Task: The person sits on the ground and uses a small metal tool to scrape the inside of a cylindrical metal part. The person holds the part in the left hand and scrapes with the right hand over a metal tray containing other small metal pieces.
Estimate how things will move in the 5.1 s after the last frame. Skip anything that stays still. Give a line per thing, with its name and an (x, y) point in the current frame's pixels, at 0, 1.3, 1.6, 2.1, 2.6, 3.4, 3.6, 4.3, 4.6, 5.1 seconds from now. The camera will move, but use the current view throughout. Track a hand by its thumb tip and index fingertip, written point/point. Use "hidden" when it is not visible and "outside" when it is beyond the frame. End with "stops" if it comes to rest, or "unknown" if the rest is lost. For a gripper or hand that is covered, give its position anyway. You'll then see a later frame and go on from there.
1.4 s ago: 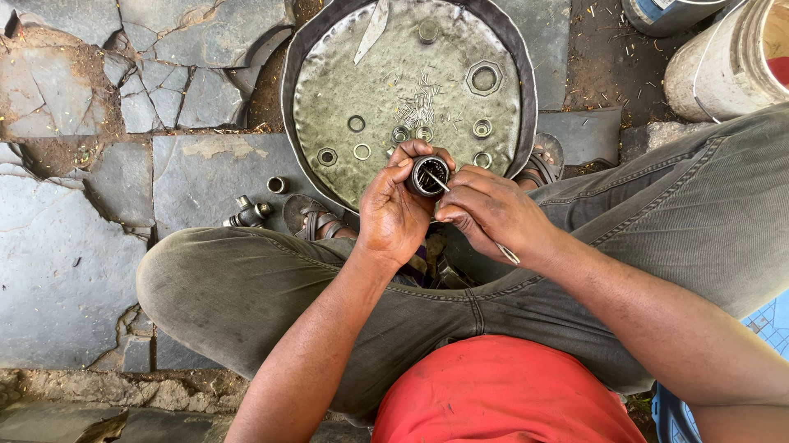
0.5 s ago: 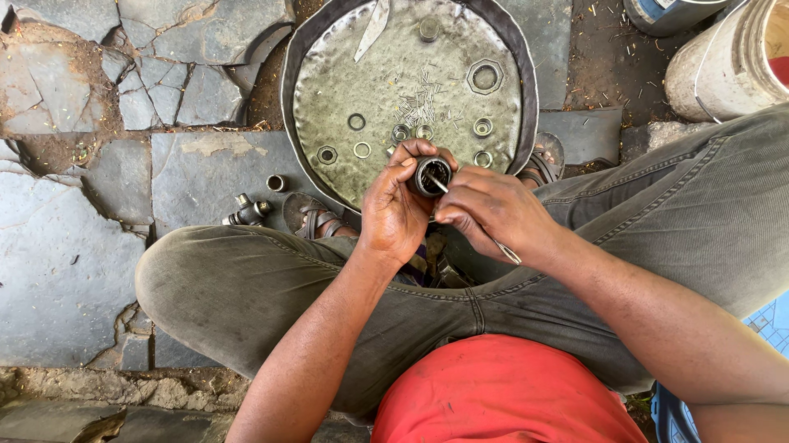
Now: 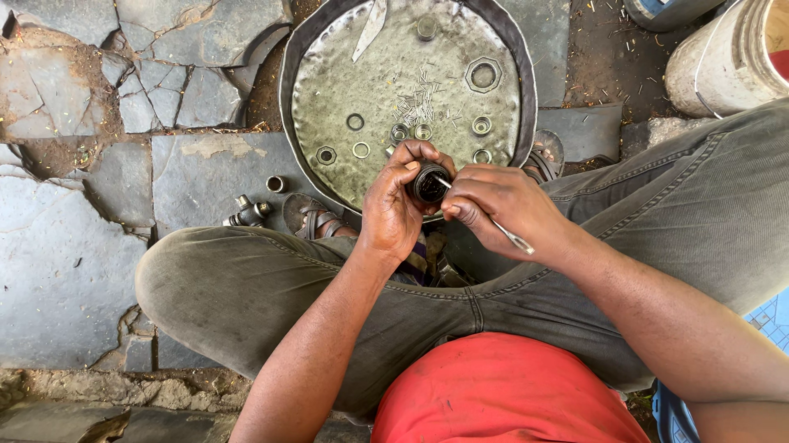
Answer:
dark cylindrical metal cup: (430, 183) (441, 184) (441, 189) (403, 174) (418, 184) (427, 192) (426, 188) (413, 183) (416, 184) (421, 179)
long thin metal needle tool: (483, 214) (472, 182) (471, 189) (500, 222) (488, 224) (491, 220) (481, 225) (470, 221) (470, 224) (472, 217)
left hand: (410, 163)/(428, 155) (415, 177)/(424, 141) (410, 155)/(441, 146) (379, 138)/(410, 155) (398, 147)/(421, 162) (416, 153)/(433, 169) (411, 151)/(432, 167) (393, 145)/(427, 165) (395, 147)/(429, 165) (389, 145)/(429, 159)
right hand: (446, 212)/(451, 207) (448, 205)/(436, 154) (458, 204)/(427, 165) (455, 224)/(459, 218) (446, 228)/(456, 222) (446, 216)/(466, 218) (444, 231)/(451, 220) (433, 235)/(443, 215) (433, 238)/(446, 218) (439, 215)/(445, 212)

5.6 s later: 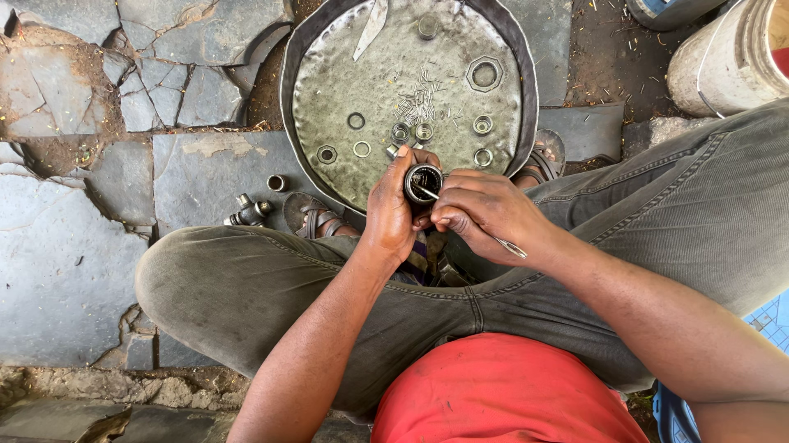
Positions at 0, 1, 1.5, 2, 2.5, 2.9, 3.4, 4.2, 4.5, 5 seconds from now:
dark cylindrical metal cup: (423, 185) (433, 198) (434, 203) (430, 194) (418, 177) (419, 176) (421, 173) (428, 189) stops
long thin metal needle tool: (472, 221) (507, 202) (515, 195) (506, 212) (481, 216) (484, 208) (476, 210) (490, 210) (503, 209) (493, 225)
left hand: (397, 147)/(433, 167) (420, 155)/(448, 186) (425, 162)/(451, 190) (415, 152)/(446, 181) (393, 144)/(426, 160) (394, 143)/(429, 158) (393, 143)/(431, 159) (408, 148)/(444, 173) (415, 150)/(448, 180) (414, 150)/(448, 178)
right hand: (435, 222)/(440, 217) (472, 187)/(477, 221) (488, 172)/(496, 223) (471, 205)/(486, 226) (450, 216)/(458, 224) (458, 209)/(454, 212) (442, 210)/(442, 206) (452, 204)/(453, 209) (464, 197)/(466, 216) (448, 218)/(462, 222)

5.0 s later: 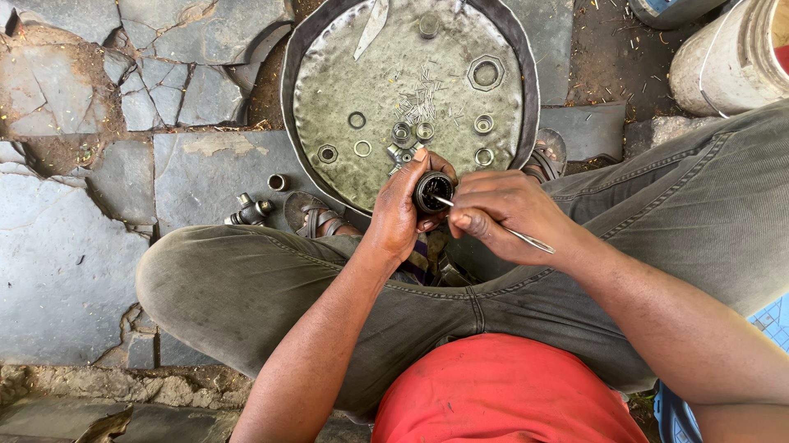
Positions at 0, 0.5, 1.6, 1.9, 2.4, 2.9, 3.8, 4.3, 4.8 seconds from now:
dark cylindrical metal cup: (434, 192) (434, 193) (432, 176) (430, 186) (430, 191) (430, 190) (413, 175) stops
long thin metal needle tool: (494, 225) (495, 222) (481, 214) (485, 216) (499, 206) (490, 217) (480, 213) (470, 211) (471, 209)
left hand: (416, 150)/(449, 179) (416, 150)/(450, 181) (405, 149)/(436, 159) (408, 150)/(439, 167) (413, 152)/(442, 172) (413, 153)/(442, 169) (392, 149)/(428, 145) (386, 139)/(421, 152) (387, 141)/(425, 154)
right hand: (450, 218)/(464, 223) (454, 218)/(462, 225) (447, 209)/(453, 210) (446, 213)/(449, 210) (460, 198)/(470, 219) (451, 212)/(455, 211) (447, 241)/(450, 216) (441, 219)/(434, 205) (448, 207)/(436, 210)

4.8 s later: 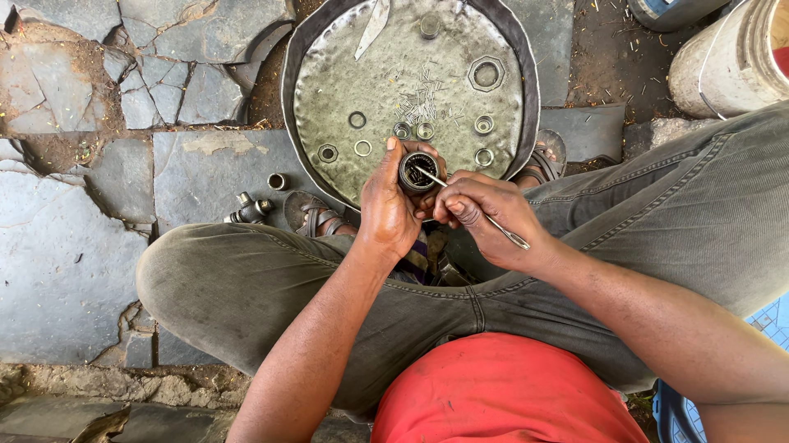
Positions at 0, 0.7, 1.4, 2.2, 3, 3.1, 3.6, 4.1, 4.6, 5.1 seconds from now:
dark cylindrical metal cup: (418, 172) (428, 186) (432, 195) (429, 182) (424, 177) (422, 176) (423, 172) (428, 191) (435, 197) (441, 198)
long thin metal needle tool: (472, 208) (492, 202) (497, 212) (494, 204) (488, 202) (486, 202) (477, 210) (496, 208) (510, 205) (510, 204)
left hand: (388, 141)/(426, 153) (406, 142)/(441, 171) (416, 148)/(446, 176) (409, 143)/(443, 165) (397, 143)/(436, 161) (394, 143)/(434, 160) (394, 143)/(429, 157) (410, 147)/(444, 176) (421, 149)/(448, 177) (428, 155)/(454, 178)
right hand: (449, 206)/(438, 209) (459, 195)/(456, 208) (459, 211)/(472, 227) (462, 196)/(462, 215) (458, 198)/(456, 205) (457, 198)/(456, 205) (447, 202)/(446, 207) (463, 197)/(464, 217) (471, 197)/(479, 221) (468, 190)/(480, 222)

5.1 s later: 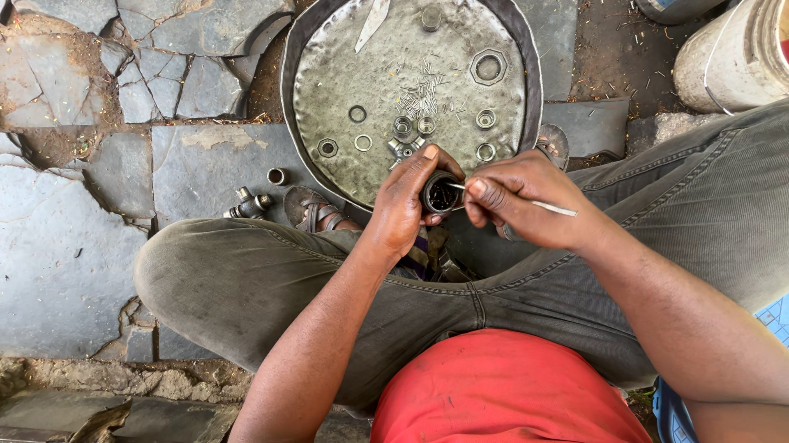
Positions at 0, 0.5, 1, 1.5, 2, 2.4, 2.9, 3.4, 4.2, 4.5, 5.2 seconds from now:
dark cylindrical metal cup: (441, 193) (447, 205) (440, 196) (431, 181) (439, 181) (432, 175) (424, 168) (423, 166) (429, 190) stops
long thin metal needle tool: (512, 199) (522, 180) (514, 198) (513, 196) (510, 192) (499, 204) (483, 201) (479, 206) (492, 204) (500, 205) (499, 212)
left hand: (429, 149)/(454, 173) (441, 159)/(464, 187) (432, 150)/(456, 180) (416, 145)/(443, 162) (420, 150)/(444, 160) (413, 147)/(436, 153) (400, 143)/(428, 147) (399, 142)/(429, 147) (416, 151)/(442, 172) stops
right hand: (469, 185)/(481, 218) (487, 159)/(500, 211) (471, 191)/(482, 225) (477, 193)/(481, 212) (469, 180)/(477, 206) (463, 206)/(466, 210) (452, 203)/(450, 202) (447, 206)/(446, 202) (450, 201)/(456, 212) (459, 200)/(465, 210) (461, 209)/(456, 217)

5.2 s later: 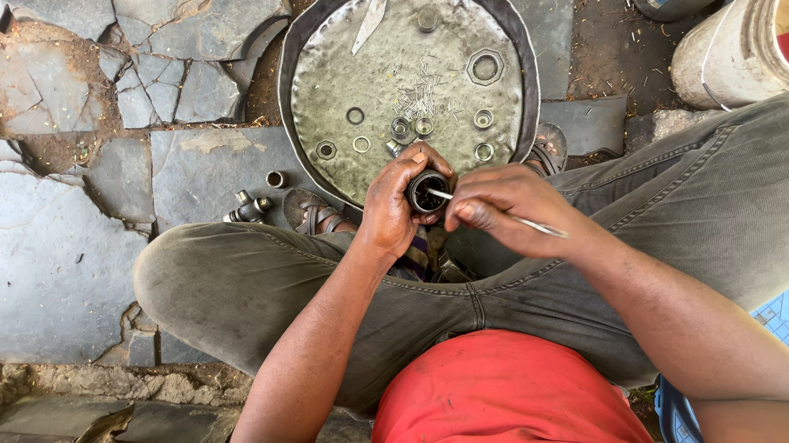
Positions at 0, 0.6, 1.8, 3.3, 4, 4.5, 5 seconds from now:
dark cylindrical metal cup: (428, 193) (424, 182) (429, 167) (431, 196) (429, 196) (425, 185) (430, 179)
long thin metal needle tool: (498, 213) (498, 210) (488, 200) (498, 210) (500, 218) (505, 209) (493, 218)
left hand: (416, 155)/(442, 171) (407, 148)/(435, 159) (396, 139)/(434, 146) (415, 146)/(444, 171) (412, 147)/(441, 172) (406, 143)/(433, 161) (413, 149)/(433, 155)
right hand: (459, 210)/(454, 219) (455, 228)/(452, 204) (455, 187)/(447, 201) (454, 213)/(452, 223) (461, 228)/(455, 233) (463, 214)/(462, 213) (456, 225)/(466, 211)

